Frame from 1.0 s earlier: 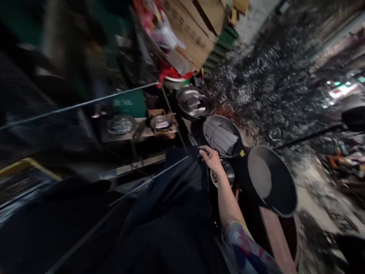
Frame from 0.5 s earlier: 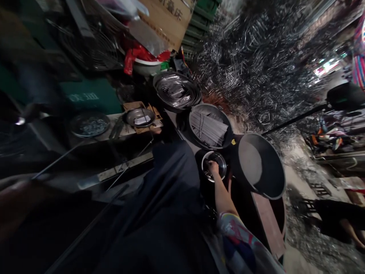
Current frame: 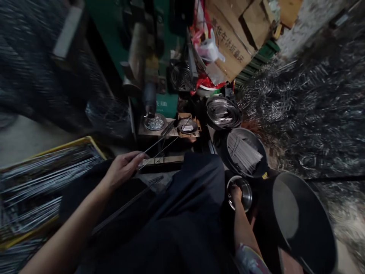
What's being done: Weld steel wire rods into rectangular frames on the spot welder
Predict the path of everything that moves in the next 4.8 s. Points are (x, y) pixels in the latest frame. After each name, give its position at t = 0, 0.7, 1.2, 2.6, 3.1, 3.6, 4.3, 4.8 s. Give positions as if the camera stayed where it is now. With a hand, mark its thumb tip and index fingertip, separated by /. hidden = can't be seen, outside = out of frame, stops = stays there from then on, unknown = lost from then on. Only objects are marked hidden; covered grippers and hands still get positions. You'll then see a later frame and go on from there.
rectangular steel wire frame: (160, 146) (149, 143) (146, 142) (138, 132) (136, 131) (136, 125) stops
left hand: (146, 155)/(147, 159) (132, 153)/(136, 157) (130, 153)/(135, 157) (118, 150)/(123, 158) (118, 150)/(127, 156) (117, 149)/(127, 154) (118, 144)/(129, 150) (120, 142)/(131, 149)
right hand: (230, 186)/(231, 187) (238, 183)/(238, 180) (221, 164)/(223, 163) unknown

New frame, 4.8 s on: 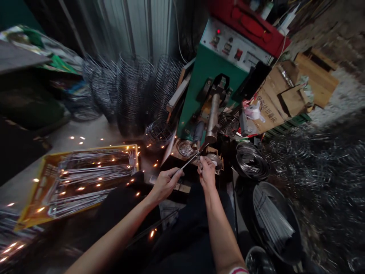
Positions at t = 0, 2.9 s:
left hand: (182, 170)/(183, 176) (63, 189)/(63, 188)
right hand: (201, 156)/(201, 160) (228, 198)/(231, 196)

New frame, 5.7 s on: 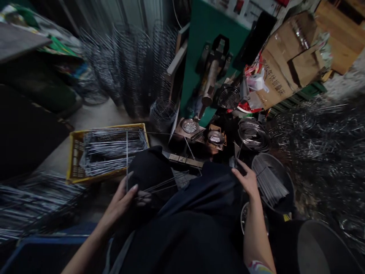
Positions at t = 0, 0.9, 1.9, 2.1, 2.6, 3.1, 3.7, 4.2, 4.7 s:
rectangular steel wire frame: (163, 164) (181, 159) (183, 161) (193, 163) (191, 159) (194, 160) (193, 157) (196, 143) (195, 104)
short straight steel rod: (235, 155) (215, 165) (203, 158) (175, 159) (195, 157) (198, 158) (198, 157) (199, 144) (198, 103)
left hand: (141, 186)/(133, 173) (156, 183)/(148, 168) (155, 185)/(148, 169) (162, 184)/(155, 169) (160, 185)/(151, 168) (162, 187)/(154, 169) (163, 184)/(154, 167) (168, 167)/(160, 150) (172, 117)/(166, 107)
right hand: (233, 169)/(236, 160) (213, 192)/(212, 170) (199, 189)/(196, 170) (182, 204)/(177, 178) (194, 200)/(189, 176) (197, 203)/(193, 177) (197, 200)/(194, 174) (197, 178)/(197, 158) (202, 127)/(206, 115)

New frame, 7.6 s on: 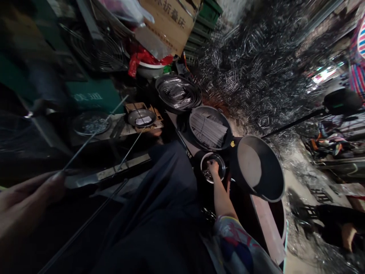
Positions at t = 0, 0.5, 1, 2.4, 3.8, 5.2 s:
rectangular steel wire frame: hidden hidden hidden (74, 137) outside outside
right hand: (208, 162)/(208, 161) (203, 158)/(202, 158) (176, 173)/(178, 169) (149, 157)/(154, 160) (7, 131)/(41, 137) (4, 124)/(37, 131)

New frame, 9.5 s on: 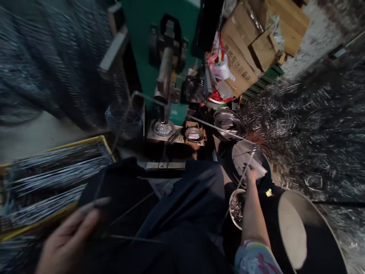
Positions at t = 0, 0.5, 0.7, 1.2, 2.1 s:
rectangular steel wire frame: (174, 171) (154, 194) (136, 188) (144, 180) (161, 173)
short straight steel rod: hidden (212, 166) (208, 161) (169, 170) (160, 170)
left hand: (110, 215)/(112, 204) (95, 244)/(103, 218) (88, 246)/(85, 219) (103, 232)/(96, 207) (122, 221)/(114, 196)
right hand: (246, 163)/(244, 164) (215, 191)/(215, 176) (212, 196)/(211, 180) (179, 219)/(169, 204) (162, 218)/(154, 201)

